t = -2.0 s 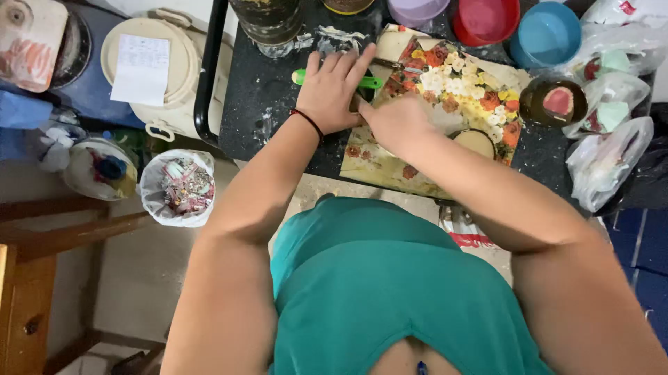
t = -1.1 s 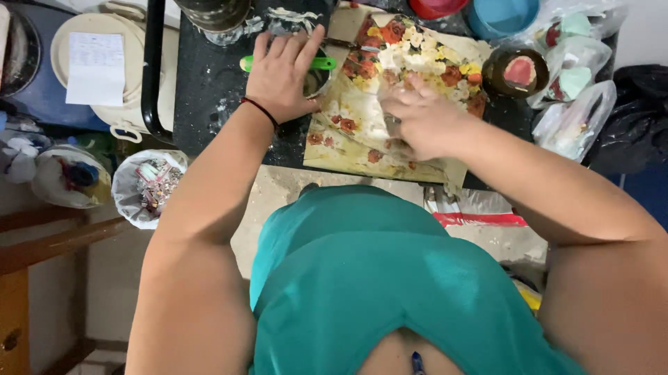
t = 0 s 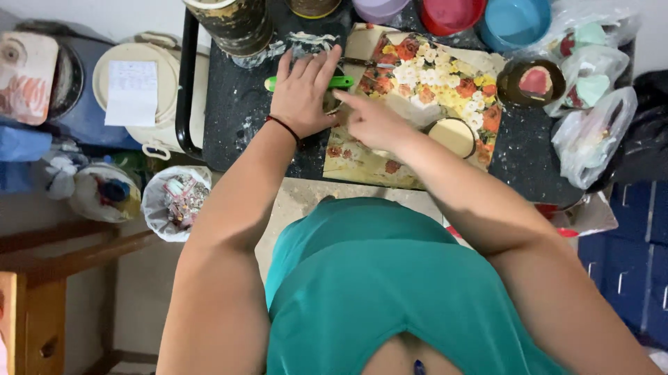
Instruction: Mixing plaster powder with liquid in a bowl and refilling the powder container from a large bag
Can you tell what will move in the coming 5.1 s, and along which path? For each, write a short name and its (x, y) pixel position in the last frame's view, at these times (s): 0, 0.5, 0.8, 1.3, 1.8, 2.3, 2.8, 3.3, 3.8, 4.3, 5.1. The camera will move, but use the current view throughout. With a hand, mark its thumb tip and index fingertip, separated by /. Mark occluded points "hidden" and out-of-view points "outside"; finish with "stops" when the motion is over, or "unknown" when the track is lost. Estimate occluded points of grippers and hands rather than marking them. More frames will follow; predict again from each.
left hand: (339, 113)/(336, 47) (339, 107)/(337, 45) (342, 106)/(341, 48) (346, 114)/(337, 50) (338, 111)/(331, 47) (341, 113)/(333, 50) (297, 84)/(323, 61) (315, 122)/(320, 103) (327, 124)/(328, 108) (431, 146)/(419, 137) (426, 136)/(415, 133)
right hand: (351, 128)/(332, 91) (401, 179)/(392, 163) (460, 167)/(454, 156) (434, 173)/(419, 167) (377, 138)/(340, 98) (349, 148)/(337, 97) (420, 166)/(415, 105) (477, 166)/(477, 128) (493, 157)/(490, 144) (466, 148)/(463, 146) (466, 148)/(463, 147)

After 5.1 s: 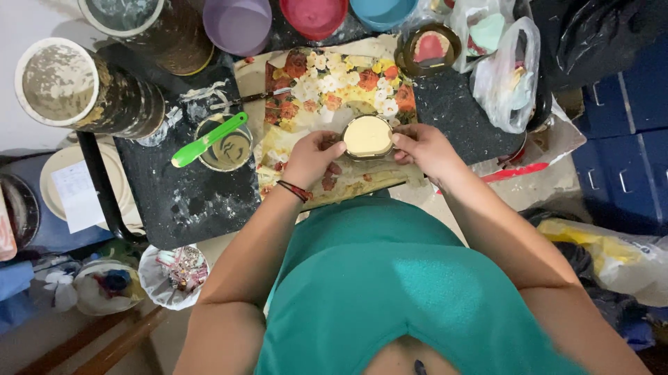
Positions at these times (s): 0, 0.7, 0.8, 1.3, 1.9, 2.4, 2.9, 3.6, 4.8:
metal flask filled with cream plaster: (367, 138) (368, 140) (368, 140) (367, 140) (351, 147) (358, 145) (358, 145) (352, 145) (646, 187)
left hand: (345, 144)/(338, 142) (359, 152)/(341, 144) (346, 150)/(338, 142) (346, 148)/(331, 141) (224, 161)/(193, 138) (252, 152)/(210, 104) (254, 152)/(215, 103) (284, 187)/(247, 147) (431, 252)/(389, 218)
right hand: (392, 136)/(394, 133) (392, 136)/(394, 135) (394, 139)/(396, 134) (392, 138)/(395, 136) (313, 126)/(343, 141) (288, 149)/(250, 144) (275, 180)/(238, 141) (368, 177)/(333, 114) (632, 224)/(637, 143)

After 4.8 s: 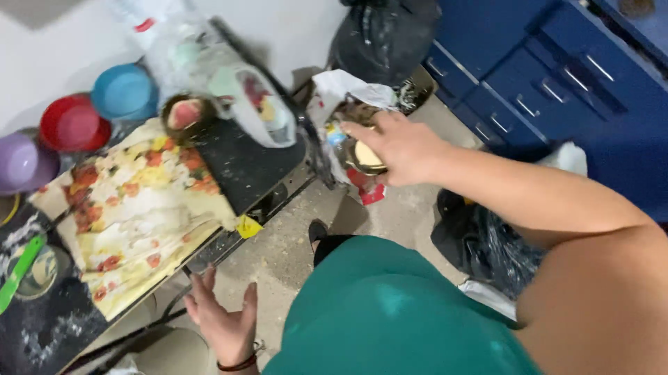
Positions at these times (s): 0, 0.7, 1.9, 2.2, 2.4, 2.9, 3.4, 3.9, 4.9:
metal flask filled with cream plaster: (367, 154) (622, 94) outside outside outside hidden hidden hidden hidden
metal flask with pink denture mold: (186, 116) (186, 116) (186, 116) (186, 116) (186, 116) (186, 116) (187, 127) (181, 128) (170, 224)
left hand: (252, 286)/(195, 274) (393, 178)/(356, 145) (482, 47)/(453, 3) (471, 70)/(437, 38) (451, 104)/(421, 80) (349, 352)/(324, 354) outside (203, 374)/outside outside
right hand: (379, 187)/(340, 125) (612, 122)/(631, 60) outside outside (548, 17)/(558, 8) (338, 141)/(358, 136) (209, 141)/(163, 109) (203, 142)/(153, 112) (31, 277)/(6, 273)

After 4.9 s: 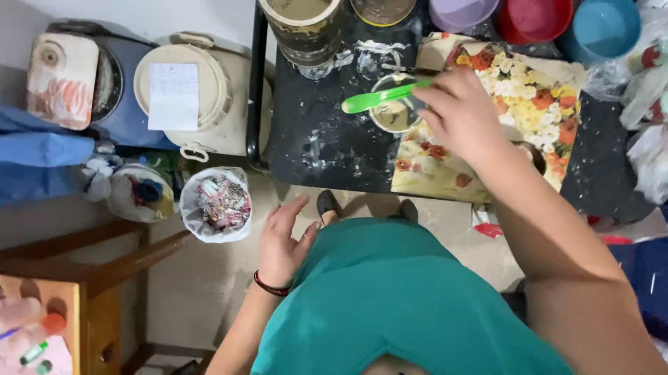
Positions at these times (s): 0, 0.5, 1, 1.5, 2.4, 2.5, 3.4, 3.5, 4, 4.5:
green plastic spatula: (388, 95) (446, 69) (440, 129) (435, 122) (424, 103) (418, 106) (430, 122) (430, 122) hidden hidden
small gray mixing bowl: (397, 104) (397, 104) (385, 131) (379, 124) (384, 123) (384, 123) (384, 123) hidden hidden hidden
tall white-rimmed powder container: (305, 25) (305, 25) (305, 25) (305, 25) (305, 25) (305, 25) (492, 25) (565, 103) (665, 337) outside
left hand: (316, 221)/(306, 197) (329, 179)/(329, 160) (351, 112)/(363, 110) (353, 114)/(353, 101) (353, 110)/(336, 106) (330, 71)/(313, 81) (462, 111)/(483, 61) (521, 182)/(558, 144) outside outside
right hand: (415, 111)/(410, 91) (447, 90)/(435, 91) (449, 137)/(413, 133) (428, 137)/(422, 134) (431, 136)/(438, 112) (432, 135)/(435, 113) (478, 345)/(493, 342) (487, 370)/(503, 368) outside outside

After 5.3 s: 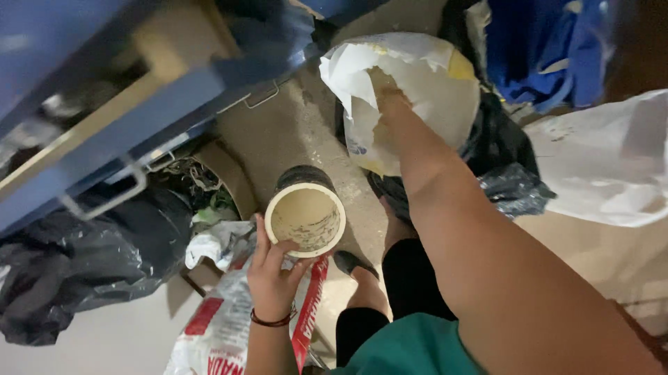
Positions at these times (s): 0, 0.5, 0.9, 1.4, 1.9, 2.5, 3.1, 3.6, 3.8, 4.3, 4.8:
tall white-rimmed powder container: (305, 215) (300, 188) (308, 192) (311, 194) (312, 197) (334, 177) (357, 250) (375, 279) (379, 273) (342, 260) (326, 205)
clear plastic scoop cup: hidden hidden hidden hidden hidden (407, 110) (380, 270) (392, 349) (412, 298) (423, 143) hidden
left hand: (308, 254)/(294, 250) (302, 221)/(291, 216) (307, 224)/(296, 218) (309, 225)/(298, 221) (310, 230)/(297, 223) (330, 216)/(312, 202) (376, 295)/(343, 273) (388, 322)/(350, 294) (384, 311)/(350, 294) (334, 293)/(315, 291) (324, 238)/(309, 234)
right hand: (366, 75)/(368, 72) (369, 81)/(378, 89) (418, 117)/(409, 93) (399, 124)/(396, 116) (372, 124)/(372, 110) (409, 117)/(426, 89) (383, 312)/(393, 308) outside (416, 345)/(436, 342) (423, 167)/(450, 140) (352, 111)/(369, 83)

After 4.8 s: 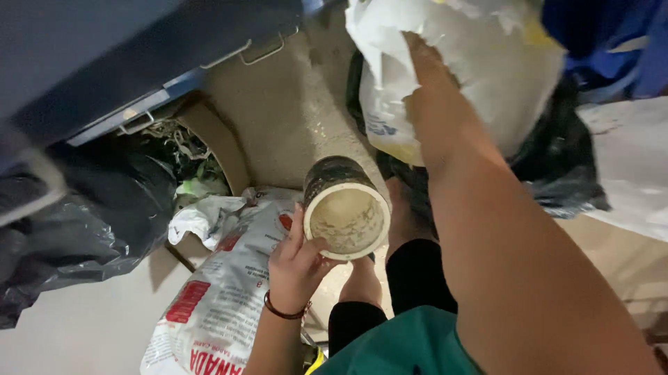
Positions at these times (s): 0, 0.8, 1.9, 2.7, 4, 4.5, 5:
tall white-rimmed powder container: (345, 213) (341, 210) (370, 197) outside (360, 290) (345, 234) (345, 232)
clear plastic scoop cup: hidden hidden (475, 117) outside (436, 111) hidden hidden
left hand: (340, 252)/(322, 246) (326, 244)/(317, 241) (367, 243)/(336, 234) outside (353, 329)/(330, 324) (332, 268)/(323, 264) (335, 268)/(325, 261)
right hand: (373, 88)/(398, 55) (361, 83)/(376, 44) (474, 127)/(503, 72) outside (435, 132)/(452, 107) (373, 100)/(368, 95) (371, 110)/(361, 84)

